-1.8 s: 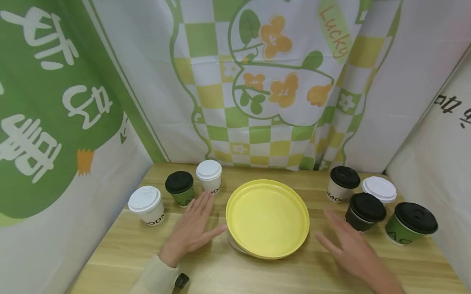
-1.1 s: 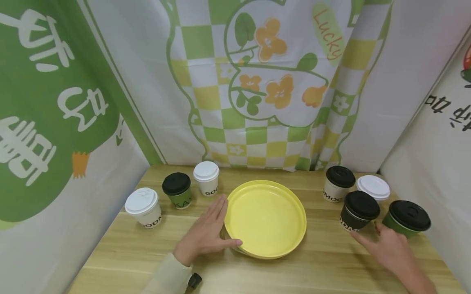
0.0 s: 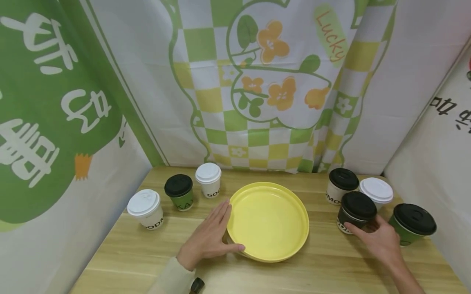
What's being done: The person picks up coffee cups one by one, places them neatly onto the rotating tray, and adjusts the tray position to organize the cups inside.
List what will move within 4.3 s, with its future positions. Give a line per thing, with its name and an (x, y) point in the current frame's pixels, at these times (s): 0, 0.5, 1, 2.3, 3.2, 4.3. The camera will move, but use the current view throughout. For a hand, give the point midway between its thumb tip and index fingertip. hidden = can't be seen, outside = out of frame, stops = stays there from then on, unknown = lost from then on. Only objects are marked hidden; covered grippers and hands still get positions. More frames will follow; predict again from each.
black cup with black lid: (355, 212) (341, 205) (322, 199) (256, 207) (241, 216) (242, 216)
right hand: (344, 217) (330, 209) (312, 202) (249, 213) (234, 221) (250, 217)

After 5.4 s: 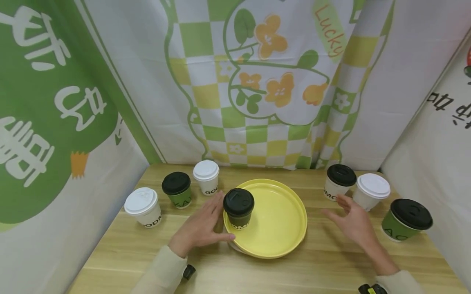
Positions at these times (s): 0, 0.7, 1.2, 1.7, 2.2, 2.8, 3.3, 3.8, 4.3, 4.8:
black cup with black lid: (239, 207) (241, 196) (244, 192) (244, 191) (246, 189) stops
white cup with black lid: (339, 182) (339, 182) (339, 182) (339, 181) (336, 181) (325, 176) (307, 180) (289, 190) (267, 204) (246, 211)
right hand: (321, 201) (327, 193) (327, 189) (327, 186) (326, 185) (314, 180) (297, 182) (278, 193) (258, 208) (240, 215)

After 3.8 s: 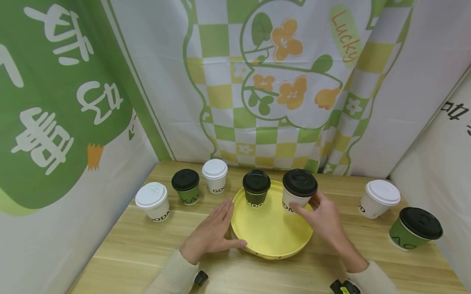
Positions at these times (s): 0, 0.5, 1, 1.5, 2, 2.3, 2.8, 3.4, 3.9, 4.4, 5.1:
black cup with black lid: (256, 188) (256, 188) (256, 188) (256, 188) (256, 188) (256, 188) (256, 188) (256, 188) (260, 186) (263, 183) (276, 185)
white cup with black lid: (298, 191) (276, 204) (255, 210) (249, 213) (247, 213) (246, 212) (247, 210) (247, 210) (246, 208) (245, 206) (248, 195)
right hand: (287, 194) (266, 208) (248, 214) (243, 216) (241, 216) (240, 214) (239, 213) (244, 214) (295, 207) (341, 212) (363, 209)

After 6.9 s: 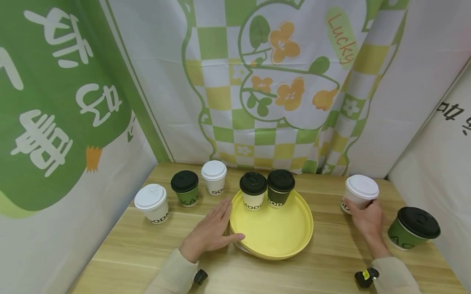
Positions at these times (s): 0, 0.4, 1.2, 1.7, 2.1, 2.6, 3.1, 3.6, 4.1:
white cup with white lid: (359, 194) (349, 189) (319, 191) (299, 197) (280, 204) (259, 211) (250, 214) stops
right hand: (348, 196) (337, 192) (309, 191) (290, 200) (270, 206) (252, 214) (244, 216) stops

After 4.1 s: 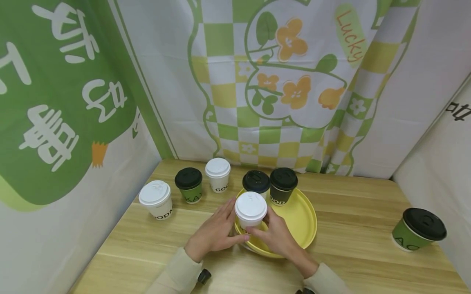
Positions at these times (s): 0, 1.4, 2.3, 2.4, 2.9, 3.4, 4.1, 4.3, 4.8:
black cup with black lid: (283, 186) (290, 187) (303, 198) (303, 199) (304, 203) stops
white cup with black lid: (256, 184) (263, 182) (278, 183) (279, 183) (282, 184) stops
white cup with white lid: (251, 211) (251, 204) (255, 192) (256, 191) (257, 190) (260, 187) stops
green cup with black lid: (418, 229) (418, 229) (418, 229) (418, 229) (419, 228) (418, 228) (390, 220) (380, 218) (360, 220)
right hand: (244, 213) (307, 222) (400, 250) (401, 248) (396, 236) (401, 230) (375, 221) (365, 220) (344, 222)

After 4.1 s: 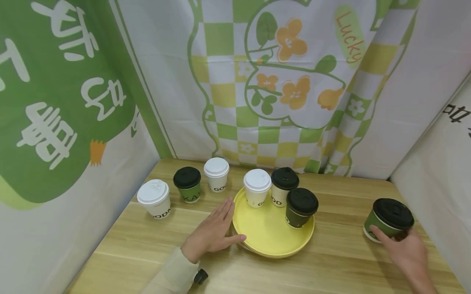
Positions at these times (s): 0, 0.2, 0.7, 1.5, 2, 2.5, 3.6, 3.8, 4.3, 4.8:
green cup with black lid: (387, 220) (378, 218) (357, 219) (323, 224) (296, 221) (269, 211) (250, 210) stops
right hand: (373, 221) (362, 220) (342, 222) (308, 227) (282, 224) (257, 215) (240, 212) stops

